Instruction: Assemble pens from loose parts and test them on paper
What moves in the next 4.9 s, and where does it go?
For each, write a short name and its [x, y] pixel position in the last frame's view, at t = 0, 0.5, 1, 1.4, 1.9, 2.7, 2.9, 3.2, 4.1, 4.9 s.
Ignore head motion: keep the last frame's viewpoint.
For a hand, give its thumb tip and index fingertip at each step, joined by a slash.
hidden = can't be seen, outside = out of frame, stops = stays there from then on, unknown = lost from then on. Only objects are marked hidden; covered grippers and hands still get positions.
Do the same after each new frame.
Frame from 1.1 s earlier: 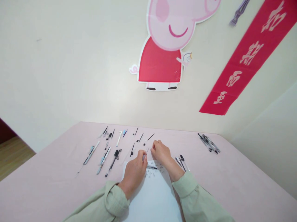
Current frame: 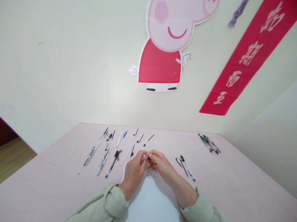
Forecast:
right hand: [148, 156]/[148, 159] [152, 156]/[151, 153] [149, 154]/[151, 153] [149, 156]/[151, 154] [150, 155]/[151, 153] [149, 153]/[151, 152] [149, 154]/[150, 151] [149, 158]/[149, 150] [148, 155]/[150, 158] [149, 153]/[149, 158]

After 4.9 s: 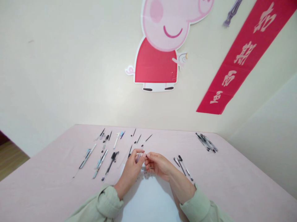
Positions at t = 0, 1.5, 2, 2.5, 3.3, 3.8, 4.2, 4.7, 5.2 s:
clear pen barrel: [139, 157] [142, 155] [142, 155] [142, 157] [141, 156] [142, 156] [164, 160] [169, 164] [168, 163]
black ink refill with grey grip: [148, 168] [148, 168] [148, 168] [148, 168] [148, 168] [148, 168] [151, 169] [146, 161] [147, 161]
small black pen end cap: [146, 156] [150, 150] [149, 150] [147, 154] [147, 152] hidden hidden hidden hidden
left hand: [144, 154]/[144, 154] [144, 156]/[144, 155] [143, 156]/[144, 154] [147, 157]/[150, 157] [146, 155]/[149, 156] [146, 155]/[146, 155] [150, 172]/[155, 168] [146, 163]/[149, 163] [146, 163]/[149, 163]
right hand: [146, 153]/[146, 159] [152, 152]/[152, 154] [152, 152]/[151, 150] [149, 153]/[150, 153] [153, 150]/[152, 148] [146, 159]/[147, 157] [165, 161]/[163, 160] [171, 166]/[168, 165] [173, 166]/[168, 163]

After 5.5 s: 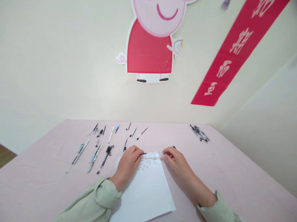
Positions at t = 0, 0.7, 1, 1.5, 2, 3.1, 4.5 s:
clear pen barrel: [162, 154] [158, 157] [159, 158] [158, 157] [160, 157] [158, 157] [156, 157]
black ink refill with grey grip: [142, 154] [144, 160] [144, 160] [144, 160] [145, 161] [144, 158] [143, 151]
left hand: [141, 156]/[145, 156] [143, 161]/[145, 162] [144, 161]/[145, 162] [144, 161]/[146, 163] [145, 162]/[146, 163] [146, 159]/[146, 156] [138, 146]/[142, 145]
right hand: [167, 157]/[162, 155] [163, 159]/[159, 158] [163, 160]/[159, 159] [163, 159]/[159, 158] [163, 159]/[159, 158] [160, 159]/[159, 159] [156, 159]/[156, 160]

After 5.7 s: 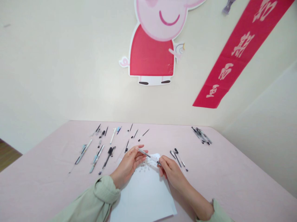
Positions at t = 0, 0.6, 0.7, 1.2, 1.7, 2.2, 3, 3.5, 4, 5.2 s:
clear pen barrel: [156, 161] [154, 161] [154, 161] [154, 160] [155, 160] [156, 161] [154, 162] [154, 161] [154, 162] [162, 153]
black ink refill with grey grip: [144, 153] [143, 152] [143, 153] [143, 152] [145, 153] [145, 154] [146, 155] [146, 156] [146, 156] [150, 153]
left hand: [139, 147]/[143, 146] [138, 147]/[142, 146] [139, 147]/[142, 146] [138, 147]/[142, 146] [139, 148]/[143, 146] [140, 148]/[144, 147] [141, 149]/[146, 149] [141, 149]/[146, 149] [141, 148]/[147, 149] [146, 154]/[145, 152]
right hand: [160, 159]/[160, 170] [157, 162]/[159, 167] [158, 161]/[159, 168] [157, 163]/[158, 168] [158, 160]/[157, 165] [156, 164]/[155, 162] [156, 160]/[154, 170] [156, 164]/[153, 166] [155, 161]/[153, 167] [168, 149]/[163, 150]

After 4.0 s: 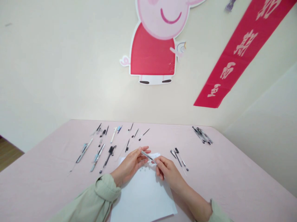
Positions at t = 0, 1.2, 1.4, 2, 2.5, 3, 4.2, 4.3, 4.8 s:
clear pen barrel: [155, 161] [162, 152] [162, 150] [169, 157] [172, 164] [170, 162] stops
black ink refill with grey grip: [146, 155] [151, 152] [150, 151] [161, 154] [162, 164] stops
small black pen end cap: hidden [168, 152] [169, 150] [175, 157] [180, 163] [176, 160] stops
left hand: [142, 148]/[148, 149] [146, 154]/[146, 151] [146, 153]/[146, 150] [148, 159]/[148, 160] [151, 205]/[156, 184] [151, 202]/[155, 182] stops
right hand: [156, 160]/[153, 167] [169, 149]/[164, 149] [171, 147]/[163, 147] [165, 152]/[160, 153] [157, 163]/[159, 165] [157, 164]/[158, 166] stops

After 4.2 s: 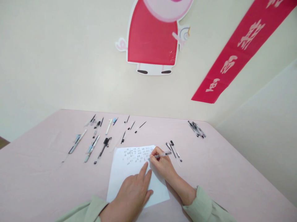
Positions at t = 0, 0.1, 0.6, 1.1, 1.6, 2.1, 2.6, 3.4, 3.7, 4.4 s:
clear pen barrel: [164, 154] [164, 154] [164, 154] [164, 154] [164, 153] [165, 153] [164, 153] [167, 157] [154, 154] [153, 155]
black ink refill with grey grip: [156, 157] [156, 156] [156, 156] [156, 156] [157, 156] [157, 155] [157, 155] [159, 151] [144, 154] [144, 155]
small black pen end cap: [170, 152] [170, 152] [170, 152] [170, 152] [170, 151] [171, 151] [170, 151] [173, 161] [160, 153] [158, 154]
left hand: [145, 189]/[150, 172] [145, 189]/[150, 172] [145, 189]/[150, 172] [145, 189]/[150, 172] [146, 188]/[150, 172] [146, 189]/[150, 172] [145, 189]/[150, 172] [150, 206]/[153, 176] [150, 206]/[152, 177] [151, 204]/[152, 180]
right hand: [152, 156]/[153, 158] [152, 156]/[153, 158] [152, 156]/[153, 159] [152, 156]/[154, 158] [153, 156]/[154, 159] [154, 155]/[155, 158] [154, 154]/[155, 157] [154, 149]/[151, 149] [140, 152]/[142, 152] [141, 153]/[143, 156]

